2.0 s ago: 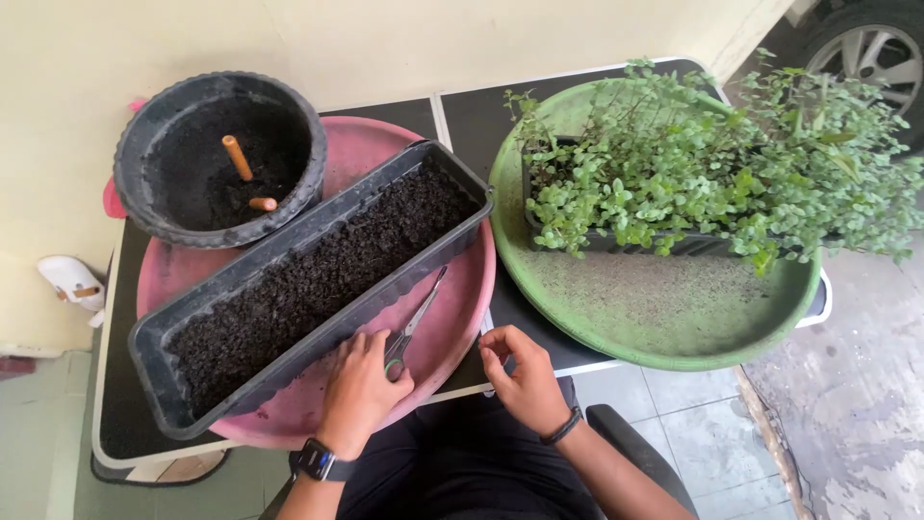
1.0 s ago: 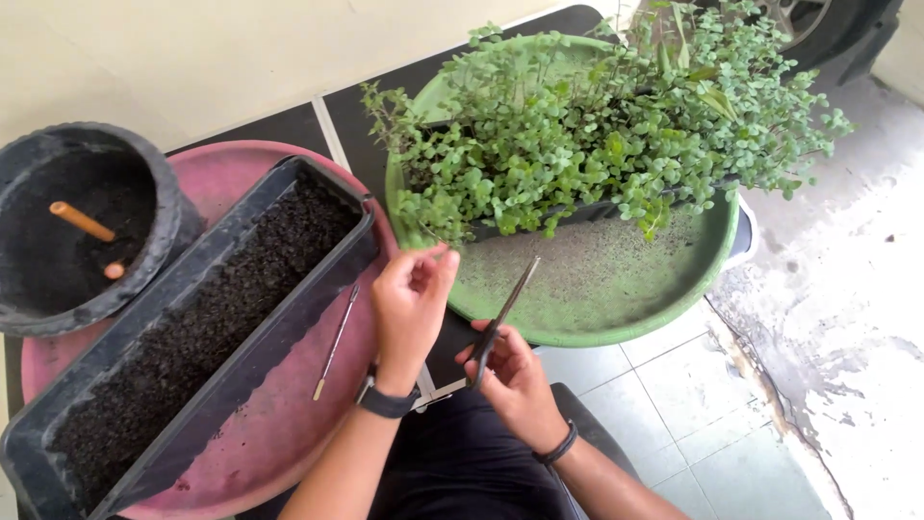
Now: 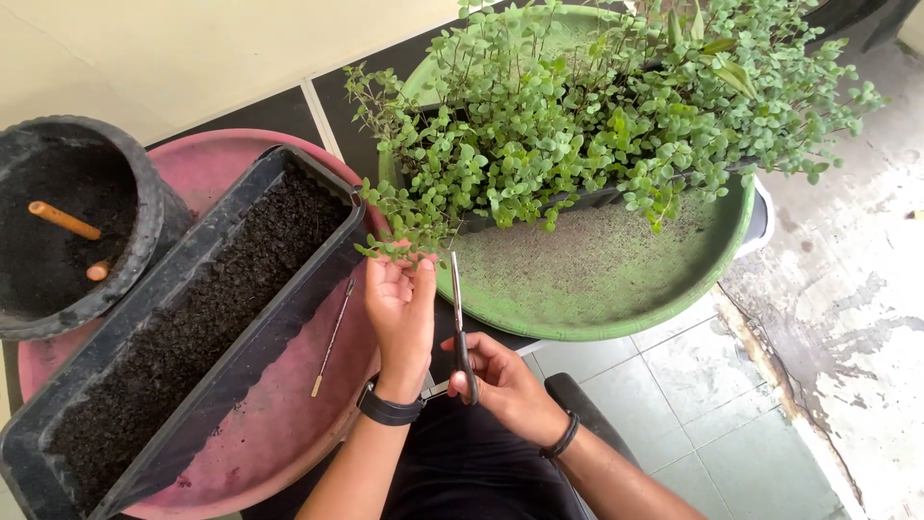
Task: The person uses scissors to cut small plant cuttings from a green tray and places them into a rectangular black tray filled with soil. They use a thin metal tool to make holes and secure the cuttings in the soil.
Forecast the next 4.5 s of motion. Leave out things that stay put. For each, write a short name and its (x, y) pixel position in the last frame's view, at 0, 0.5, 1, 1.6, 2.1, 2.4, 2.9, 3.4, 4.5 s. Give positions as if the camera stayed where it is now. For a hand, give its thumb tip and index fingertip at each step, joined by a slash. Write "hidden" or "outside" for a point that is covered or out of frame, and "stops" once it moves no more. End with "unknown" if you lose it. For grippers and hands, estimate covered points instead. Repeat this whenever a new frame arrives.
black-handled scissors: (459, 329) (458, 330) (460, 330) (463, 327) (463, 326) (463, 325) (459, 340) (443, 345) (408, 329)
thin metal tool: (333, 337) (333, 337) (333, 337) (333, 337) (333, 337) (333, 337) (333, 337) (333, 337) (325, 357)
small green plant cutting: (410, 257) (414, 271) (418, 270) (419, 276) (418, 280) (418, 281) (399, 292) (217, 384) (20, 466)
left hand: (427, 262)/(411, 249) (433, 283)/(424, 261) (435, 273)/(416, 250) (435, 280)/(418, 252) (436, 280)/(417, 253) (436, 281)/(415, 252) (414, 288)/(388, 262) (222, 388)/(213, 386) (23, 483)/(23, 472)
right hand: (453, 380)/(444, 351) (458, 381)/(444, 353) (459, 379)/(444, 353) (460, 375)/(447, 354) (459, 376)/(447, 352) (458, 375)/(448, 353) (452, 396)/(443, 365) (444, 391)/(453, 355) (348, 352)/(325, 350)

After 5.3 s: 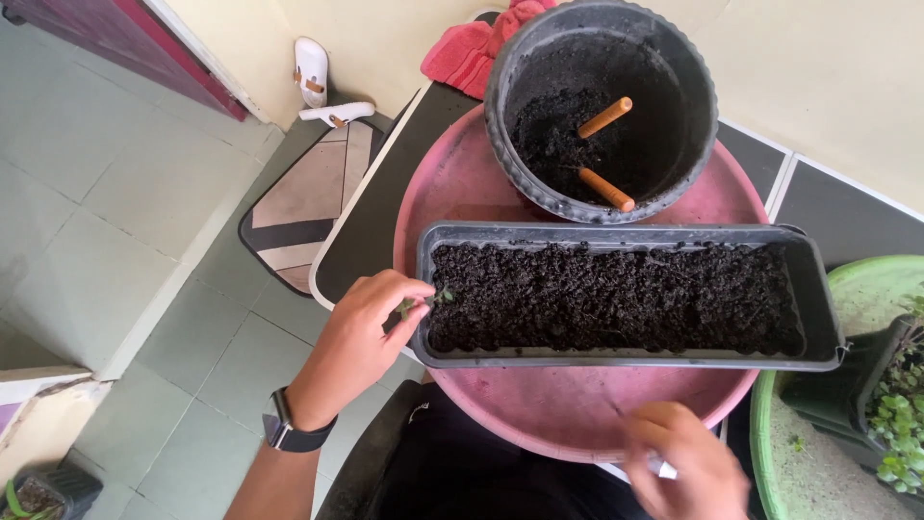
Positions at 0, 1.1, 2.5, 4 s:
thin metal tool: (638, 436) (463, 333) (497, 311) (515, 322)
small green plant cutting: (430, 299) (425, 326) hidden (446, 324)
left hand: (425, 309)/(432, 298) (396, 323)/(426, 317) (441, 331)/(435, 336) (440, 311)/(457, 315)
right hand: (631, 439)/(623, 427) (472, 340)/(466, 337) (511, 307)/(510, 321) (526, 318)/(521, 330)

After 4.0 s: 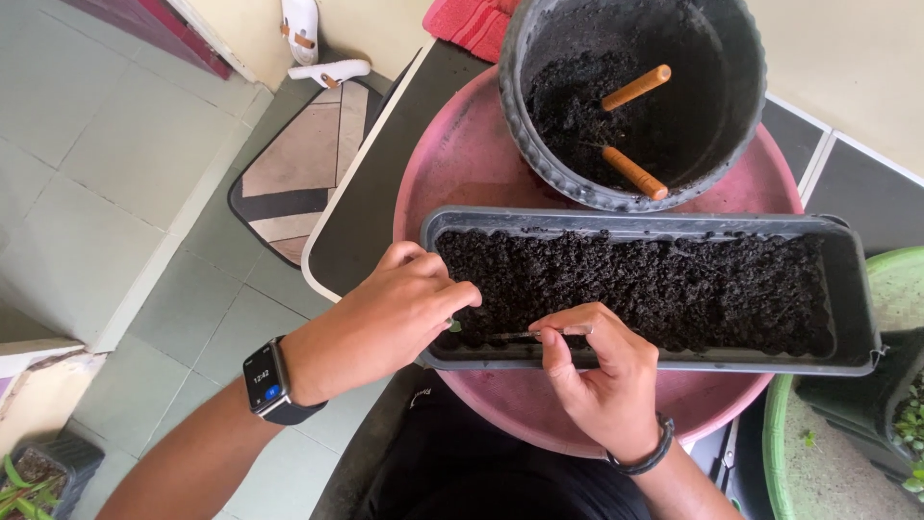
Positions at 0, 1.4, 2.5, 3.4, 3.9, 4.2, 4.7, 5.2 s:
thin metal tool: (534, 334) (506, 344) (516, 348) (505, 346) (503, 338) (506, 338) (497, 365) (504, 362)
left hand: (447, 311)/(466, 316) (454, 317)/(461, 321) (450, 313)/(462, 325) (449, 328)/(445, 322) (450, 344)/(449, 336) (433, 324)/(432, 337) (437, 323)/(444, 320) (433, 330)/(432, 348)
right hand: (547, 329)/(539, 340) (516, 349)/(513, 349) (519, 351)/(516, 350) (512, 355)/(507, 353) (517, 350)/(505, 342) (519, 345)/(506, 341) (505, 378)/(493, 371) (512, 379)/(507, 372)

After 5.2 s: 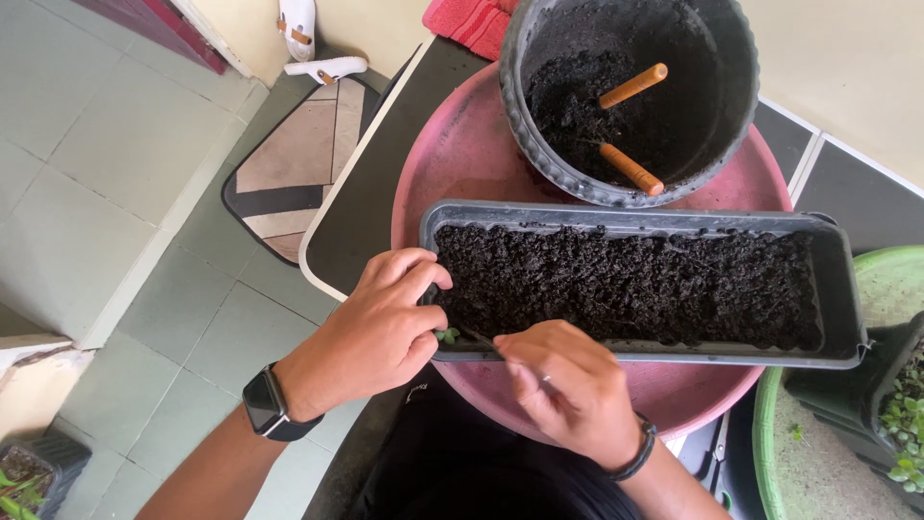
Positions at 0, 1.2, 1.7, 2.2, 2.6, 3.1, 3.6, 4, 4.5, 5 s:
thin metal tool: (502, 351) (496, 333) (520, 327) (621, 338) (625, 350) (504, 305) hidden hidden hidden hidden
left hand: (431, 321)/(430, 340) (454, 343)/(425, 351) (449, 329)/(441, 316) (516, 337)/(511, 342) (489, 336)/(477, 324) (440, 356)/(440, 334) (445, 354)/(440, 331) (446, 356)/(442, 332) (445, 356)/(441, 331) (542, 421)/(529, 424)
right hand: (511, 367)/(506, 362) (505, 344)/(492, 330) (538, 336)/(527, 331) (643, 347)/(641, 341) (630, 349)/(617, 335) (504, 310)/(491, 298) (475, 311)/(451, 306) (458, 296)/(454, 294) (453, 300)/(445, 291) (772, 406)/(776, 364)

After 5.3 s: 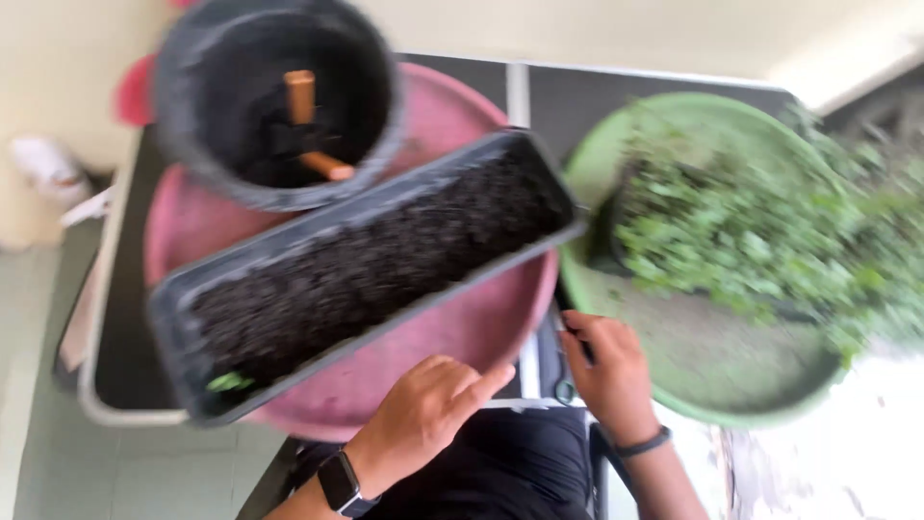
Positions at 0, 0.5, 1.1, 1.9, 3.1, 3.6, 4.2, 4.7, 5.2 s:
black-handled scissors: (560, 364) (568, 354) (563, 383) (658, 382) (695, 345) (703, 327) (707, 320) (713, 318) (715, 332)
left hand: (470, 383)/(510, 369) (608, 328)/(615, 319) (662, 296)/(645, 283) (668, 318)/(643, 313) (702, 227)/(690, 221) (692, 226)/(683, 227) (692, 238)/(689, 234) (696, 245)/(694, 239) (702, 215)/(701, 219)
right hand: (564, 338)/(567, 323) (564, 392)/(569, 371) (571, 421)/(579, 401) (662, 421)/(666, 393) (684, 385)/(699, 348) (697, 369)/(713, 329) (706, 367)/(718, 322) (726, 359)/(728, 315) (695, 379)/(729, 334)

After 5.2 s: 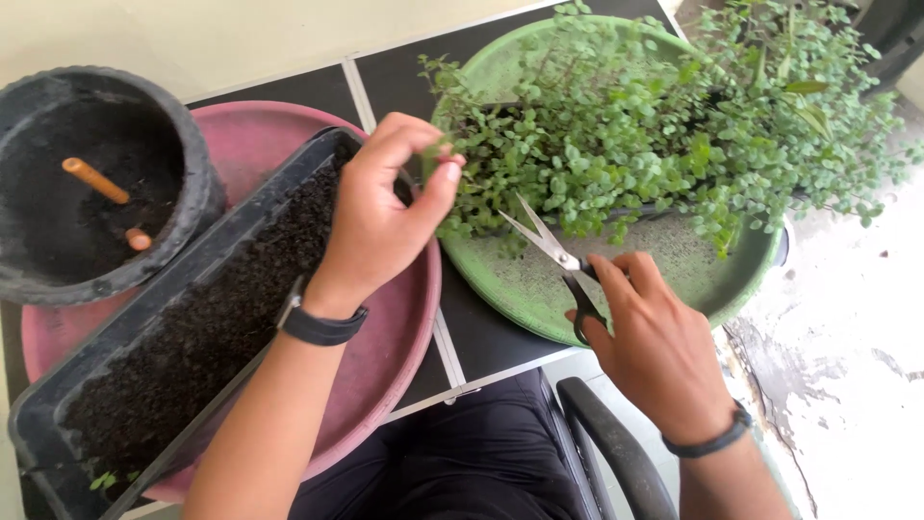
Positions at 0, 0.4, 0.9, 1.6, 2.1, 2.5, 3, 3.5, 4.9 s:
black-handled scissors: (570, 266) (473, 362) (317, 413) (315, 398) (251, 419) (161, 448) stops
small green plant cutting: (446, 153) (236, 253) (21, 433) outside (52, 473) (62, 464) (46, 469) (47, 469) (55, 451)
left hand: (452, 162)/(456, 166) (225, 249)/(225, 249) (34, 433)/(35, 433) outside (59, 475)/(57, 478) (66, 472)/(70, 478) (64, 475)/(72, 476) (64, 473)/(72, 475) (70, 467)/(51, 451)
right hand: (573, 319)/(594, 261) (506, 390)/(481, 344) (371, 398)/(340, 399) (363, 381)/(308, 377) (84, 482)/(52, 456) (97, 441)/(89, 446) (58, 464)/(65, 464) (70, 458)/(71, 466) (52, 372)/(50, 374)

